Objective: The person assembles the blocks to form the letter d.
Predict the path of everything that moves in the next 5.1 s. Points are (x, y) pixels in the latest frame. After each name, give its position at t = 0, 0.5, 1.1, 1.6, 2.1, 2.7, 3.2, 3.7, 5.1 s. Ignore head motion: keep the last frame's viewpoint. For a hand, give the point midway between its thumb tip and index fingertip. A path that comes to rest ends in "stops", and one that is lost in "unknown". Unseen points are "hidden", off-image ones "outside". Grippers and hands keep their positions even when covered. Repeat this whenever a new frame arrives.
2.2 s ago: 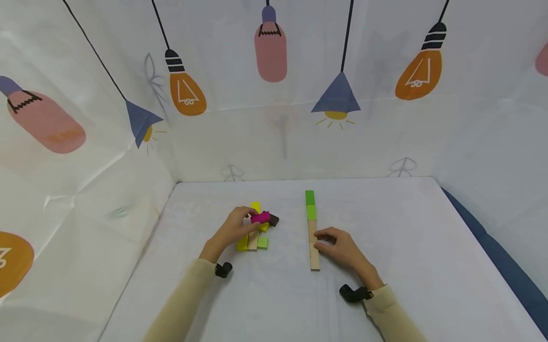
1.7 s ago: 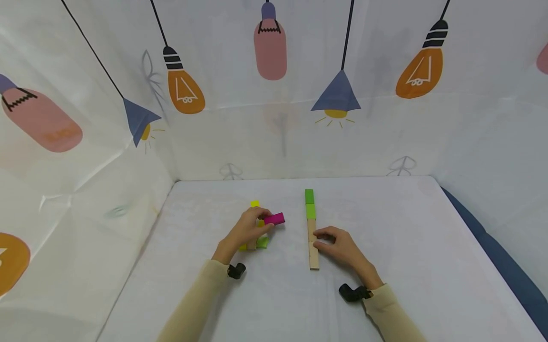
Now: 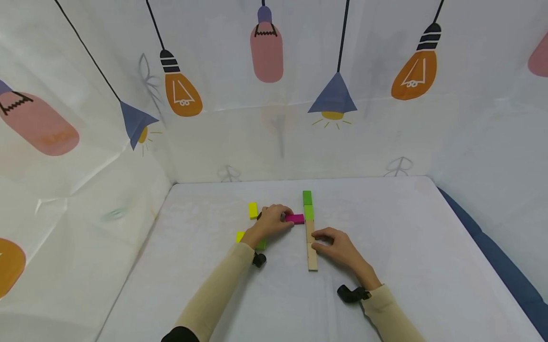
left hand: (294, 222) (296, 221) (296, 218) (278, 208) (261, 210) (248, 210) (249, 210) (261, 215) (276, 223)

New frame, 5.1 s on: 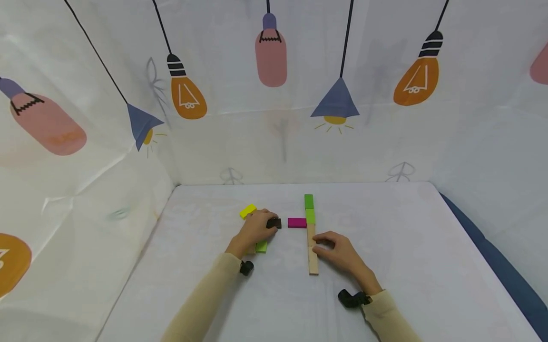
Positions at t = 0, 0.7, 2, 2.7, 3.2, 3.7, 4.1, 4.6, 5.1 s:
left hand: (278, 225) (281, 221) (284, 227) (284, 225) (265, 228) (247, 243) (242, 248) stops

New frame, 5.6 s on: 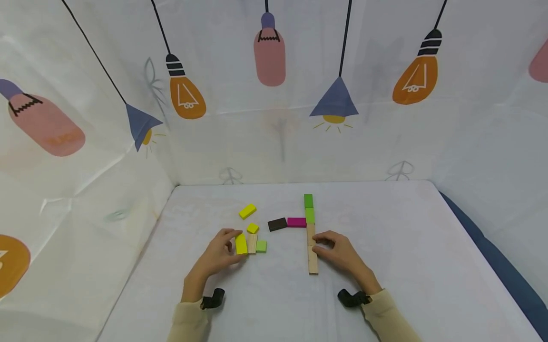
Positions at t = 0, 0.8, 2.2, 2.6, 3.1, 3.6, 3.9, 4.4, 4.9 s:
yellow rectangular block: (241, 243) (287, 251) (263, 239) stops
left hand: (244, 248) (289, 254) (264, 242) (264, 242) (265, 242) (264, 243) (261, 242) (240, 240) (234, 244)

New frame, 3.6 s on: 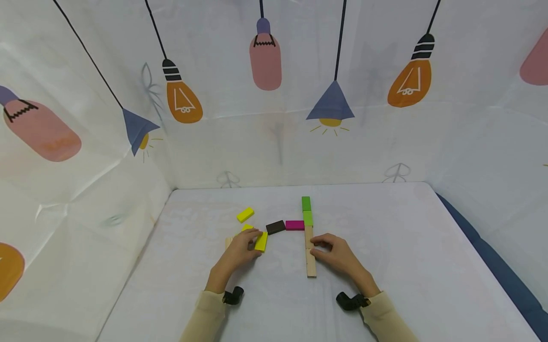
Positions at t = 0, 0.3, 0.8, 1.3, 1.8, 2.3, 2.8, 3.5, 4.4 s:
short natural wood block: (229, 243) (229, 243) (229, 243) (229, 243) (229, 247) (230, 247) (231, 247) (247, 253) (257, 263)
left hand: (262, 246) (258, 245) (237, 243) (232, 248) (230, 249) (231, 251) (231, 250) (248, 257) (257, 268)

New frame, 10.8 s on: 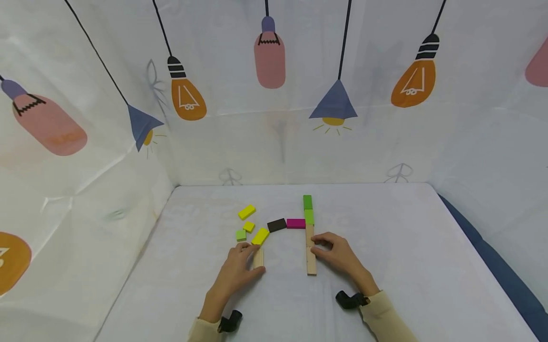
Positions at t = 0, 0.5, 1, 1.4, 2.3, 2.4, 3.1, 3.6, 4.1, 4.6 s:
left hand: (262, 262) (260, 266) (256, 266) (251, 263) (243, 230) (240, 222) (242, 212) (245, 215) (246, 217) (247, 225)

